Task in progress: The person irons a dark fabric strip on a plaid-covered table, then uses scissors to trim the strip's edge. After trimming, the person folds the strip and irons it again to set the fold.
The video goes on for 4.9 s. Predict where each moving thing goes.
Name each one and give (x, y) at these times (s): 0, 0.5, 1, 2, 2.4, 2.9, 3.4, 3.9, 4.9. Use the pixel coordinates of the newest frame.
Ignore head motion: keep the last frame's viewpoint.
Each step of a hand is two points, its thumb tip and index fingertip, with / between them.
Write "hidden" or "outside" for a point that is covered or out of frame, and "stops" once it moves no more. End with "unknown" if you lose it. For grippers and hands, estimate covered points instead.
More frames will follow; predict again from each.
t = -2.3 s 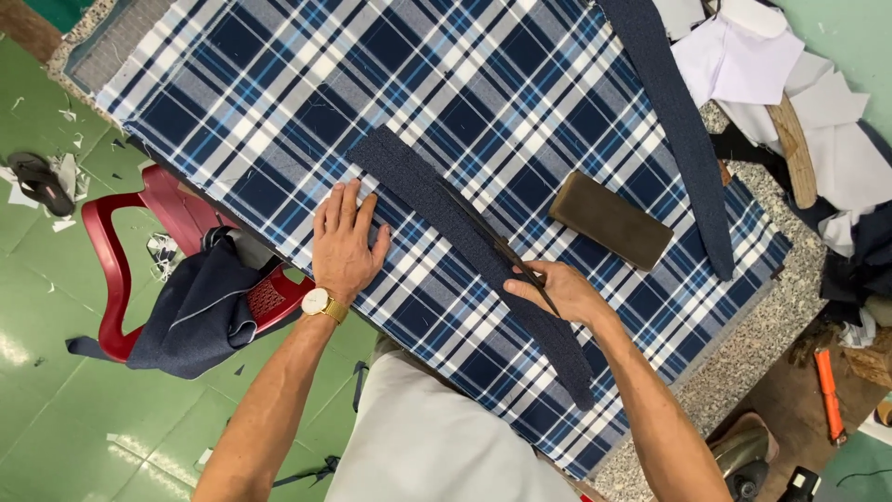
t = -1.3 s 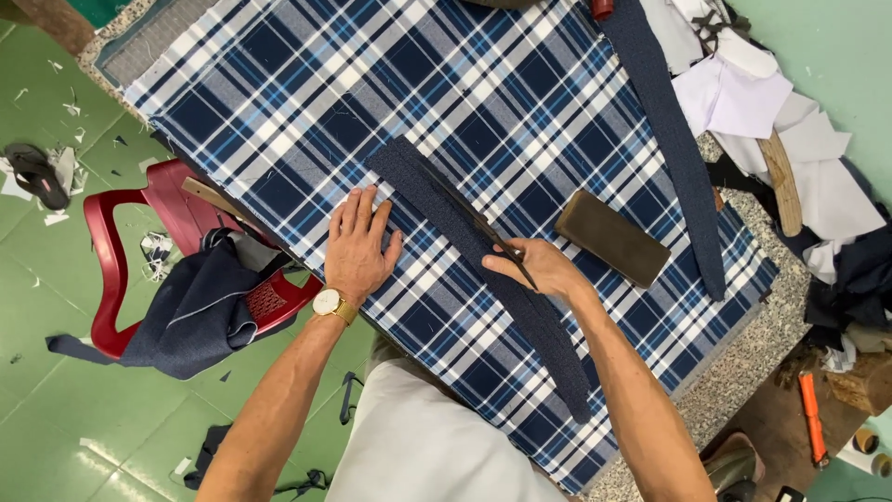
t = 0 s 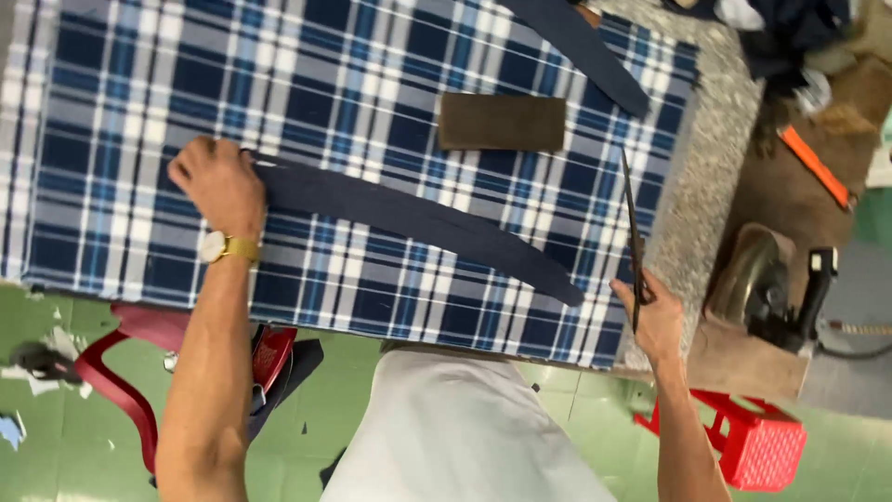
curved navy fabric strip: (411, 216) (422, 217) (422, 217) (440, 222) (424, 263) stops
large dark tailor's scissors: (634, 240) (638, 198) (636, 179) (643, 194) (643, 194) (651, 183) stops
left hand: (245, 154)/(233, 155) (344, 387)/(334, 387) unknown
right hand: (612, 283)/(628, 269) (624, 237)/(643, 227) (620, 236)/(641, 209) (588, 291)/(592, 286) (611, 292)/(617, 269) (620, 237)/(641, 208) (593, 285)/(581, 276) (575, 291)/(580, 285) (582, 290)/(584, 291)

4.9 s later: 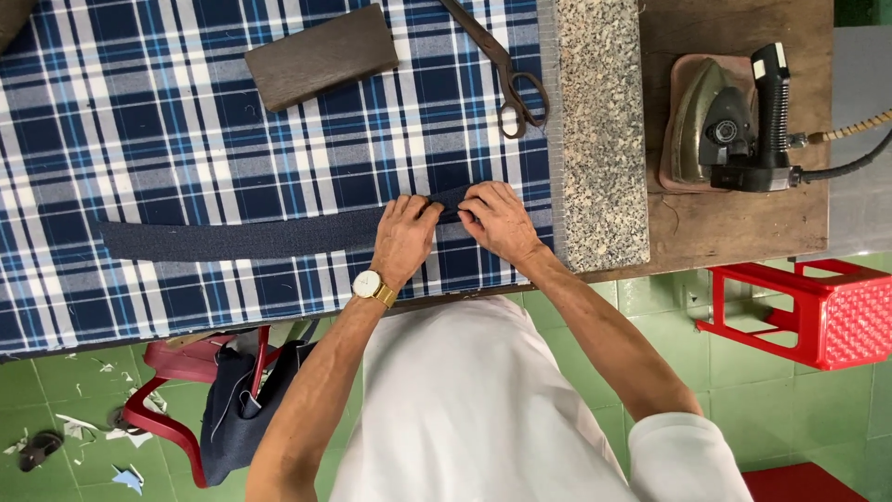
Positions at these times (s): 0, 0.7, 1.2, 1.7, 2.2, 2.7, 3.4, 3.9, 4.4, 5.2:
left hand: (434, 215)/(441, 209) (438, 219)/(440, 221) (434, 226)/(443, 214) (431, 230)/(443, 213) (428, 233)/(442, 214) (428, 232)/(442, 214) (427, 232)/(442, 213) (422, 234)/(440, 214) (395, 222)/(405, 213) (394, 231)/(403, 219)
right hand: (464, 208)/(463, 208) (466, 207)/(466, 211) (465, 209)/(463, 211) (472, 213)/(458, 192) (461, 207)/(464, 208) (470, 207)/(465, 202) (463, 210)/(462, 210) (442, 231)/(438, 185) (442, 240)/(439, 188) (441, 240)/(439, 188)

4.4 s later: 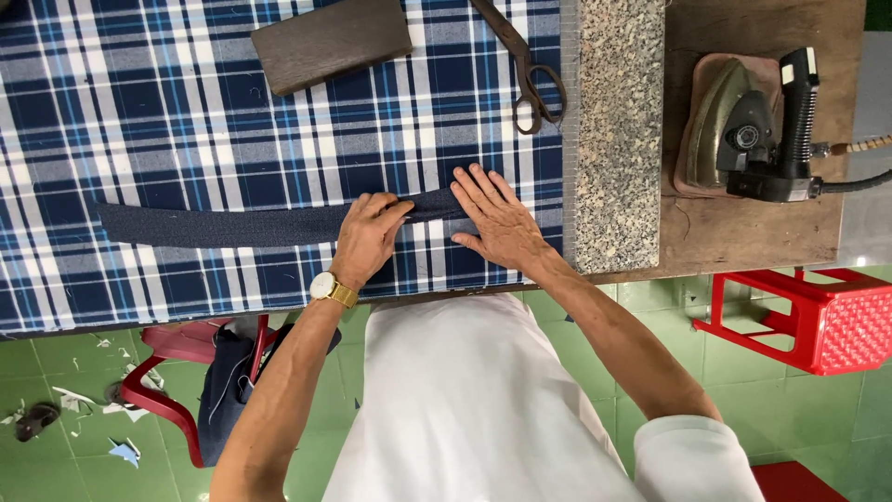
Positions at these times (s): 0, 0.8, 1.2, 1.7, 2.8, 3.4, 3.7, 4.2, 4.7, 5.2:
steam iron with black handle: (746, 135) (746, 135) (746, 135) (746, 135) (746, 135) (746, 135) (746, 135) (746, 135) (751, 139) (699, 207)
left hand: (403, 217)/(413, 208) (401, 225)/(411, 214) (399, 232)/(408, 214) stops
right hand: (450, 238)/(449, 185) (449, 238)/(450, 184) (458, 232)/(460, 183) (635, 218)/(649, 196) (472, 201)/(478, 208) (472, 205)/(464, 199) (483, 215)/(462, 200) (740, 115)/(804, 75) (767, 101)/(783, 97) (694, 166)/(713, 153)

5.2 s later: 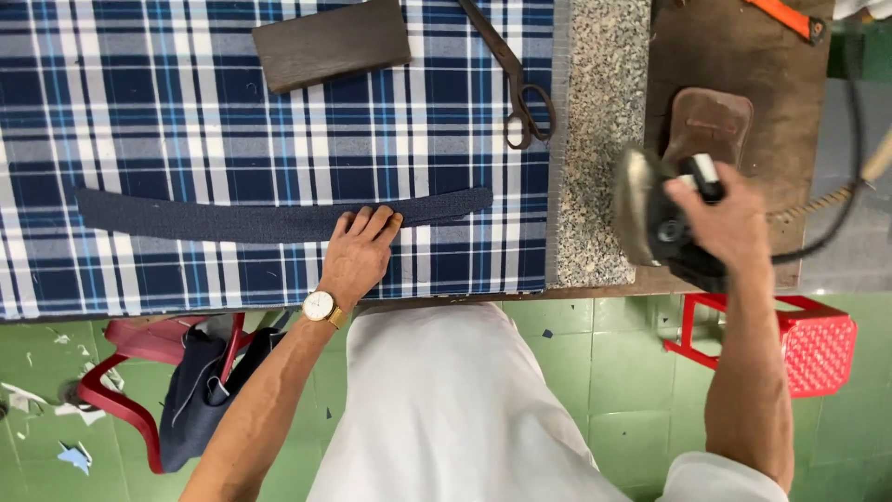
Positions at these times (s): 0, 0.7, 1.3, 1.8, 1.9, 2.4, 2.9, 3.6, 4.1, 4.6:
steam iron with black handle: (676, 223) (483, 212) (488, 208) (466, 208) (465, 211) (469, 207) (459, 206) (412, 208) (387, 209) (382, 206)
left hand: (384, 236)/(398, 214) (385, 238)/(398, 216) (377, 235)/(395, 218) (351, 221)/(361, 214) (350, 221)/(360, 217) (349, 218)/(358, 221) (341, 235)/(359, 218) (314, 223)/(329, 215) (314, 223)/(324, 225) (299, 234)/(319, 222)
right hand: (673, 185)/(690, 174) (439, 217)/(452, 193) (442, 223)/(460, 205) (422, 225)/(444, 204) (425, 223)/(447, 204) (426, 221)/(445, 202) (412, 221)/(432, 206) (354, 229)/(382, 215) (352, 223)/(382, 213) (345, 228)/(374, 221)

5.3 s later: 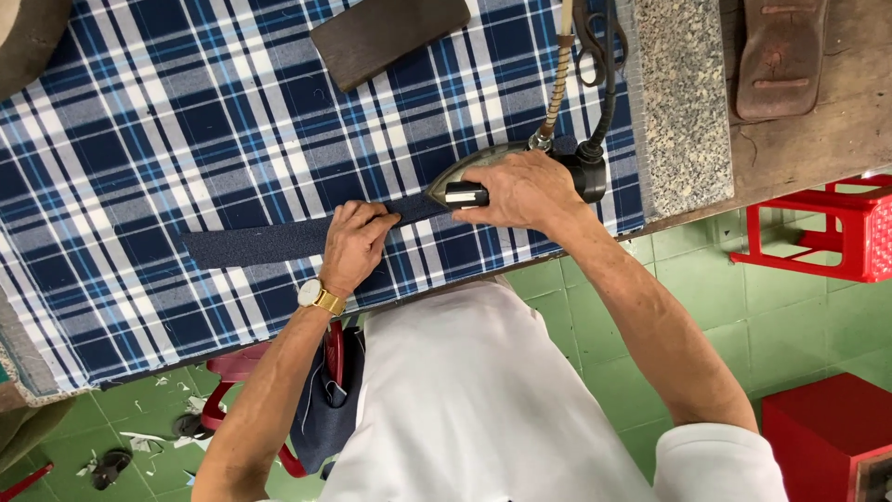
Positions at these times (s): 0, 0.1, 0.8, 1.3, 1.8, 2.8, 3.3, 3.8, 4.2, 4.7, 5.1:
dark rectangular wooden block: (390, 31) (390, 31) (390, 31) (397, 22) (386, 48) (351, 120) (351, 127) (484, 168) (517, 174) (505, 173) (505, 173)
steam iron with black handle: (509, 179) (509, 178) (491, 186) (444, 212) (511, 184) (443, 204) (567, 166) (656, 169) (667, 155) (664, 143) (662, 138)
left hand: (388, 221)/(400, 220) (386, 221)/(400, 221) (381, 237)/(392, 222) (399, 103)/(361, 30) (389, 111)/(361, 42) (358, 152)/(331, 113) (372, 165)/(336, 115) (489, 205)/(493, 163) (517, 202)/(531, 164) (633, 414)/(676, 395) (614, 479)/(628, 420)
right hand: (459, 215)/(471, 195) (460, 213)/(471, 194) (435, 223)/(447, 202) (390, 256)/(401, 228) (454, 227)/(464, 209) (395, 253)/(410, 226) (501, 193)/(523, 188) (605, 144)/(626, 146) (636, 110)/(657, 122) (624, 104)/(646, 107) (619, 108)/(644, 106)

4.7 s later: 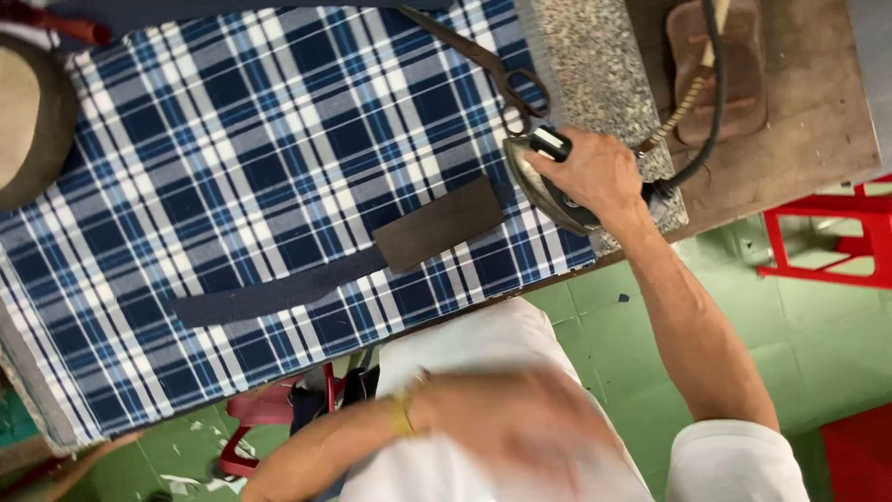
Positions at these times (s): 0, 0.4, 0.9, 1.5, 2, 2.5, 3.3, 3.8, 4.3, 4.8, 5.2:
curved navy fabric strip: (355, 265) (355, 265) (355, 265) (355, 265) (360, 263) (371, 259) (372, 261) (365, 255) (375, 255) stops
dark rectangular wooden block: (439, 223) (439, 223) (444, 224) (423, 203) (324, 146) stops
steam iron with black handle: (574, 184) (574, 179) (573, 186) (570, 184) (560, 193) (426, 255) (406, 255) (383, 266) (366, 274) (356, 270) (345, 274)
left hand: (536, 458)/(581, 437) outside/(571, 461) (457, 252)/(447, 207) (422, 231)/(424, 193) (328, 290)/(319, 272) (325, 286)/(327, 278) (309, 292)/(319, 288) (298, 307)/(319, 288) (289, 297)/(295, 288) (281, 297)/(292, 297) (278, 312)/(289, 296)
right hand: (526, 153)/(556, 151) (525, 157)/(556, 150) (530, 158)/(559, 151) (522, 158)/(559, 158) (517, 177)/(550, 160) (377, 275)/(401, 246) (362, 274)/(388, 245) (328, 295)/(353, 271) (310, 302)/(338, 280) (303, 297)/(334, 274) (298, 299)/(322, 275)

